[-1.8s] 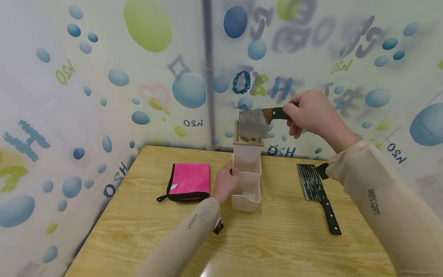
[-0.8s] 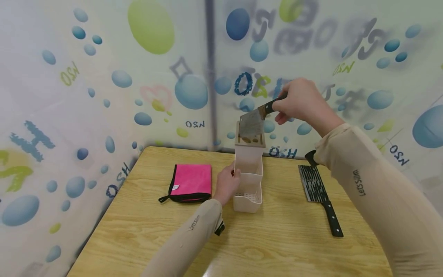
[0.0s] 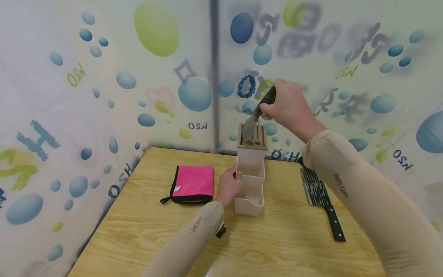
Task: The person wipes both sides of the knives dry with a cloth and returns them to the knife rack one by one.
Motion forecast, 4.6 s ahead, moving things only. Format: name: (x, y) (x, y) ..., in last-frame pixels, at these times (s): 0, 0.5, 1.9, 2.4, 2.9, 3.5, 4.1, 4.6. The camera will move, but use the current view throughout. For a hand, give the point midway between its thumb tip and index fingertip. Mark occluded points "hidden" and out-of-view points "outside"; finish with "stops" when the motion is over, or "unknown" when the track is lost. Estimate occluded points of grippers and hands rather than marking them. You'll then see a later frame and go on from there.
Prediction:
silver cleaver with black handle: (257, 113) (254, 114) (248, 115) (247, 115) (246, 115) (245, 118) (243, 120) (243, 122)
right hand: (265, 102) (259, 100) (246, 107) (244, 107) (242, 106) (240, 109) (238, 112) (237, 113)

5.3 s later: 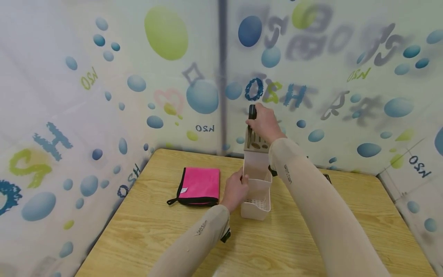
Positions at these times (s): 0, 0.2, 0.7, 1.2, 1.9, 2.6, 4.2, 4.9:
left hand: (244, 171) (244, 171) (245, 171) (237, 168) (206, 175) (203, 183) (205, 189) (205, 191)
right hand: (246, 116) (249, 122) (270, 135) (306, 155) (328, 185) (339, 214) (330, 233) (324, 223)

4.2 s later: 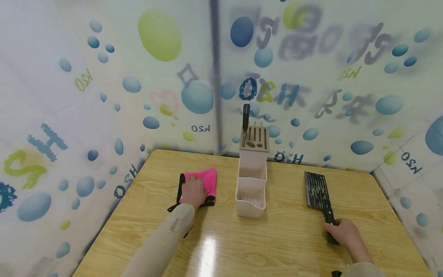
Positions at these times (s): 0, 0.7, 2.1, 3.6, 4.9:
black striped cleaver: (320, 199) (316, 195) (302, 164) (262, 173) (259, 173)
pink cloth with black trim: (199, 185) (201, 185) (210, 164) (235, 147) (232, 143)
left hand: (201, 189) (201, 190) (202, 163) (231, 145) (230, 141)
right hand: (324, 230) (318, 220) (304, 189) (270, 194) (266, 195)

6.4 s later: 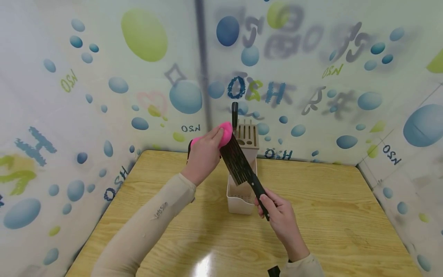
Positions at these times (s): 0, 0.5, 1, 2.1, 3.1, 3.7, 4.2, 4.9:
black striped cleaver: (242, 168) (243, 167) (245, 164) (248, 141) (255, 138) (262, 141) (259, 142) (261, 151)
pink cloth with black trim: (217, 137) (221, 141) (224, 147) (231, 156) (239, 154) (237, 155) (233, 155) (226, 145)
left hand: (216, 137) (220, 142) (226, 147) (246, 157) (258, 158) (255, 161) (250, 159) (238, 144)
right hand: (254, 192) (256, 189) (256, 188) (260, 181) (274, 174) stops

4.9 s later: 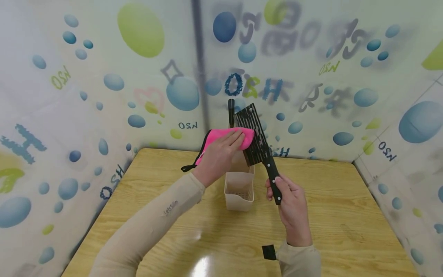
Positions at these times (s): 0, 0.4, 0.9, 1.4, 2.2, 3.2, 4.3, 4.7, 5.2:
black striped cleaver: (258, 148) (255, 150) (252, 153) (252, 153) (259, 150) (261, 146) (251, 155) (248, 158) (243, 161)
pink cloth with black trim: (223, 142) (219, 137) (213, 133) (217, 138) (224, 152) (229, 157) (215, 148) (210, 142) (203, 135)
left hand: (236, 141) (230, 134) (223, 129) (228, 136) (238, 152) (246, 164) (229, 148) (223, 139) (216, 132)
right hand: (269, 173) (268, 175) (266, 178) (266, 177) (268, 177) (271, 175) (266, 179) (264, 180) (261, 183)

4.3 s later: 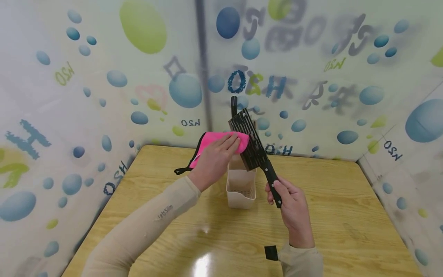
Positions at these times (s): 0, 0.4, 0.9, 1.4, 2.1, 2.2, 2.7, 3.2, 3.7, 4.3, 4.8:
black striped cleaver: (253, 153) (251, 156) (245, 159) (243, 159) (250, 162) (251, 163) (240, 137) (241, 138) (242, 139) (239, 137) (253, 162)
pink cloth with black trim: (217, 146) (213, 140) (206, 132) (208, 134) (224, 147) (226, 149) (229, 154) (230, 156) (231, 158) (229, 156) (222, 153)
left hand: (231, 145) (225, 137) (218, 129) (221, 133) (240, 151) (242, 153) (245, 161) (247, 163) (248, 166) (246, 163) (238, 156)
right hand: (268, 177) (267, 179) (263, 181) (259, 182) (262, 180) (263, 180) (263, 180) (263, 181) (264, 180) (262, 178) (260, 179)

